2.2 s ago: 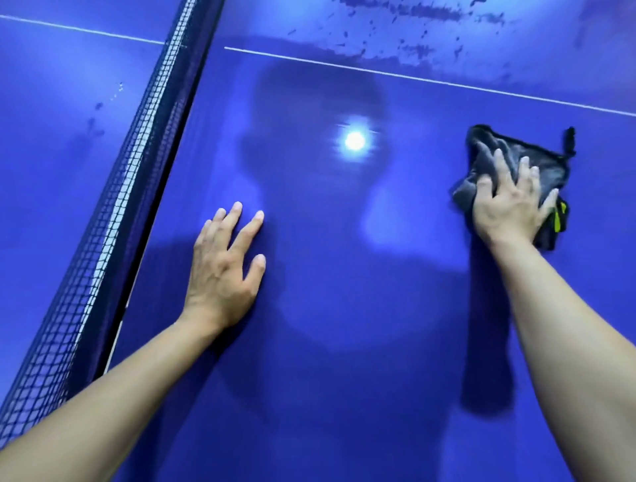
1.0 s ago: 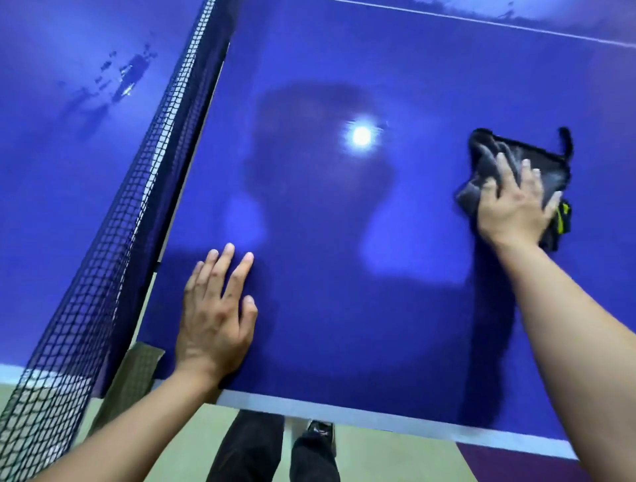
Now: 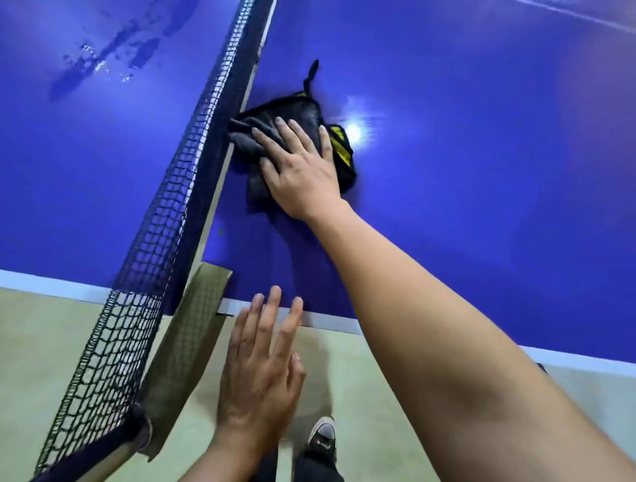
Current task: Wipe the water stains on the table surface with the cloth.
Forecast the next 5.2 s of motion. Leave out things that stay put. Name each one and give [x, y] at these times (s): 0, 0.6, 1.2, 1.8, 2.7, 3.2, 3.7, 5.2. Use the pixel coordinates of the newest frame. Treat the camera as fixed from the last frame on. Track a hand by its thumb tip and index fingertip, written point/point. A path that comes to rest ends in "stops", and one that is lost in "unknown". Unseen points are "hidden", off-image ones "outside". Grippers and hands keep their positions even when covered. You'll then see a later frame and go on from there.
grey and yellow cleaning cloth: [288, 149] [562, 237] [267, 229] [508, 308] [490, 359] [302, 456] outside [153, 173]
left hand: [292, 353]/[294, 301] [312, 355]/[299, 298] [240, 378]/[231, 319] [385, 379]/[387, 322] [365, 441]/[364, 375] outside outside outside/[12, 135]
right hand: [265, 161]/[260, 131] [533, 234]/[543, 209] [236, 250]/[231, 213] [481, 316]/[487, 281] [482, 360]/[478, 330] [309, 464]/[310, 397] outside [130, 170]/[154, 131]

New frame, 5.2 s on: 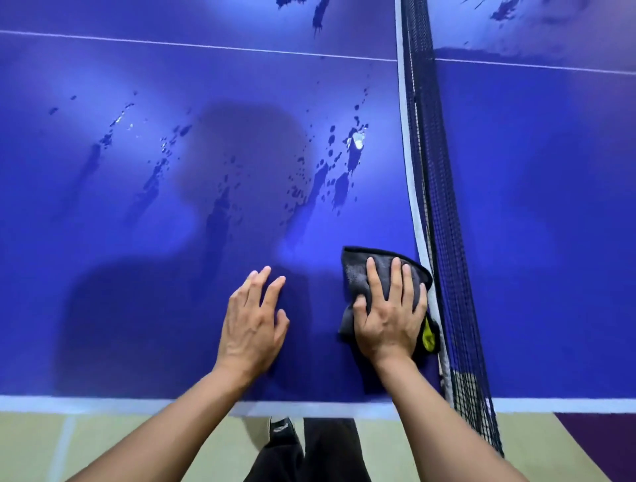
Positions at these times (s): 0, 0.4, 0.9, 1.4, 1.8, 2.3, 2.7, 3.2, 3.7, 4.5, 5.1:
grey and yellow cleaning cloth: [388, 298] [386, 160] [385, 58] [358, 111] [352, 207] [348, 379] [315, 361] [300, 199] [320, 74] [277, 154] [235, 345]
left hand: [277, 315]/[276, 285] [285, 169]/[282, 150] [285, 153]/[284, 130] [288, 151]/[285, 130] [288, 239]/[288, 211] [267, 386]/[265, 347] [244, 366]/[244, 332] [224, 206]/[225, 185] [223, 156]/[223, 133] [217, 160]/[219, 133] [151, 372]/[153, 335]
right hand: [363, 296]/[377, 262] [367, 158]/[377, 131] [368, 54]/[373, 36] [343, 110]/[342, 90] [334, 208]/[334, 182] [321, 380]/[325, 345] [292, 363]/[292, 327] [280, 196]/[284, 170] [303, 71]/[307, 54] [258, 155]/[258, 132] [214, 356]/[211, 318]

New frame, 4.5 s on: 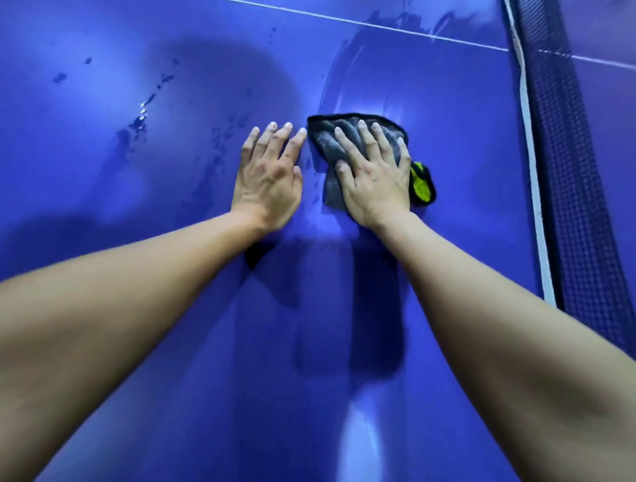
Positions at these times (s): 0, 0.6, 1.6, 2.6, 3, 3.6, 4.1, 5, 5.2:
grey and yellow cleaning cloth: [366, 162] [324, 429] [314, 155] [281, 67] [237, 198] [168, 468] [171, 259] outside [198, 37]
left hand: [290, 167]/[294, 129] [214, 468]/[211, 410] [195, 130]/[199, 102] [190, 120]/[202, 98] [122, 269]/[145, 234] outside/[60, 420] [43, 299]/[62, 269] [74, 123]/[89, 96] [68, 120]/[82, 92]
right hand: [343, 162]/[342, 131] [296, 443]/[292, 389] [293, 154]/[295, 118] [261, 68]/[259, 41] [214, 204]/[212, 166] outside/[133, 422] [144, 263]/[139, 220] outside [175, 35]/[179, 8]

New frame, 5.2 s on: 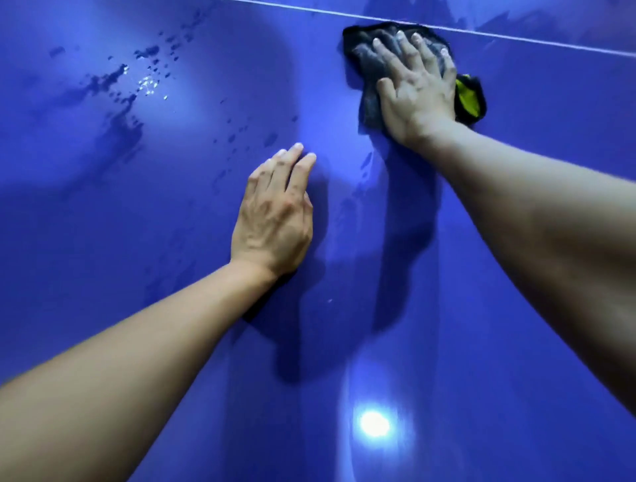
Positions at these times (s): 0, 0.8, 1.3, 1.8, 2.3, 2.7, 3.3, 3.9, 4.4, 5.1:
grey and yellow cleaning cloth: [407, 78] outside [436, 344] [423, 119] [430, 82] outside outside [363, 106] outside [634, 173]
left hand: [295, 192]/[303, 157] [287, 456]/[299, 409] [339, 386]/[349, 355] [382, 261]/[381, 228] [514, 258]/[514, 223] [529, 244]/[518, 204] [465, 259]/[454, 217] [420, 290]/[397, 251] [488, 277]/[470, 235] [450, 300]/[448, 252]
right hand: [387, 78]/[383, 43] outside [411, 348]/[411, 299] [405, 114]/[397, 86] [418, 82]/[405, 52] outside [625, 84]/[630, 55] [344, 116]/[334, 83] [635, 141]/[635, 109] [606, 175]/[608, 137]

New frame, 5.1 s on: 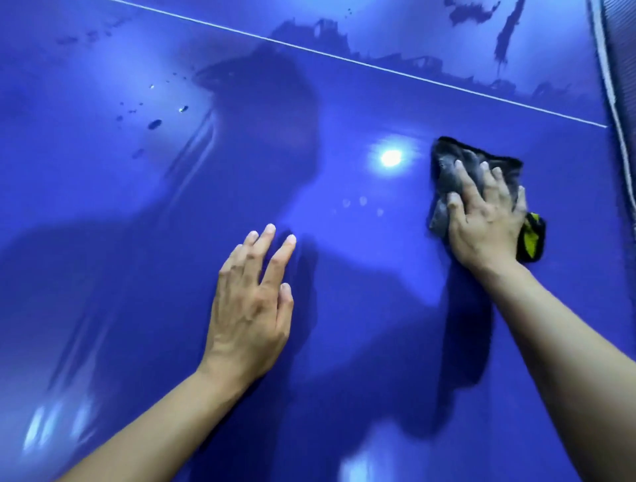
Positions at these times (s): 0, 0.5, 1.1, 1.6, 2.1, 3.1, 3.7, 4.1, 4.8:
grey and yellow cleaning cloth: [482, 197] [208, 173] [523, 280] [622, 347] [264, 281] outside [388, 424] [102, 448] outside
left hand: [279, 284]/[284, 240] [191, 336]/[196, 291] [311, 396]/[316, 343] [313, 397]/[318, 343] outside/[139, 426] outside outside outside outside
right hand: [456, 195]/[465, 163] [180, 186]/[177, 151] [497, 278]/[502, 242] [592, 336]/[606, 302] [235, 289]/[240, 246] [614, 447]/[625, 402] [356, 421]/[369, 369] [64, 468]/[73, 409] outside/[542, 478]

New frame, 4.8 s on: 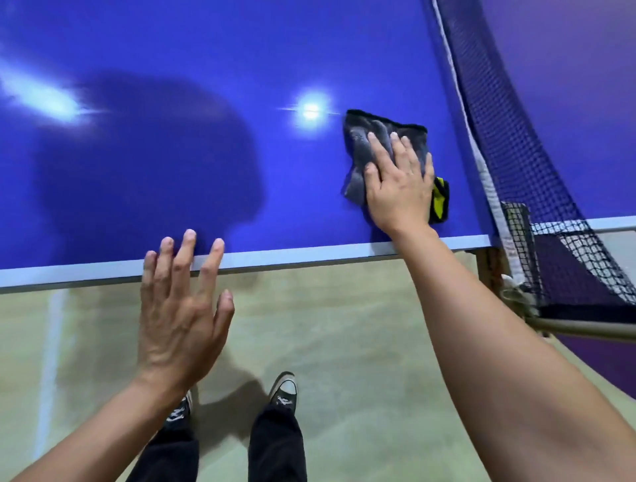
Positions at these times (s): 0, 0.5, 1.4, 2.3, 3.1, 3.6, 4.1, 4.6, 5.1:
grey and yellow cleaning cloth: [392, 167] [425, 190] [79, 220] [330, 221] [181, 191] [136, 148] outside outside outside
left hand: [221, 288]/[211, 243] [227, 291]/[220, 244] [12, 334]/outside [258, 272]/[245, 227] [147, 277]/[122, 242] outside outside outside outside
right hand: [372, 165]/[377, 136] [403, 188]/[411, 159] [49, 240]/[38, 199] [312, 231]/[306, 194] [166, 214]/[140, 185] [100, 161]/[96, 127] outside outside outside

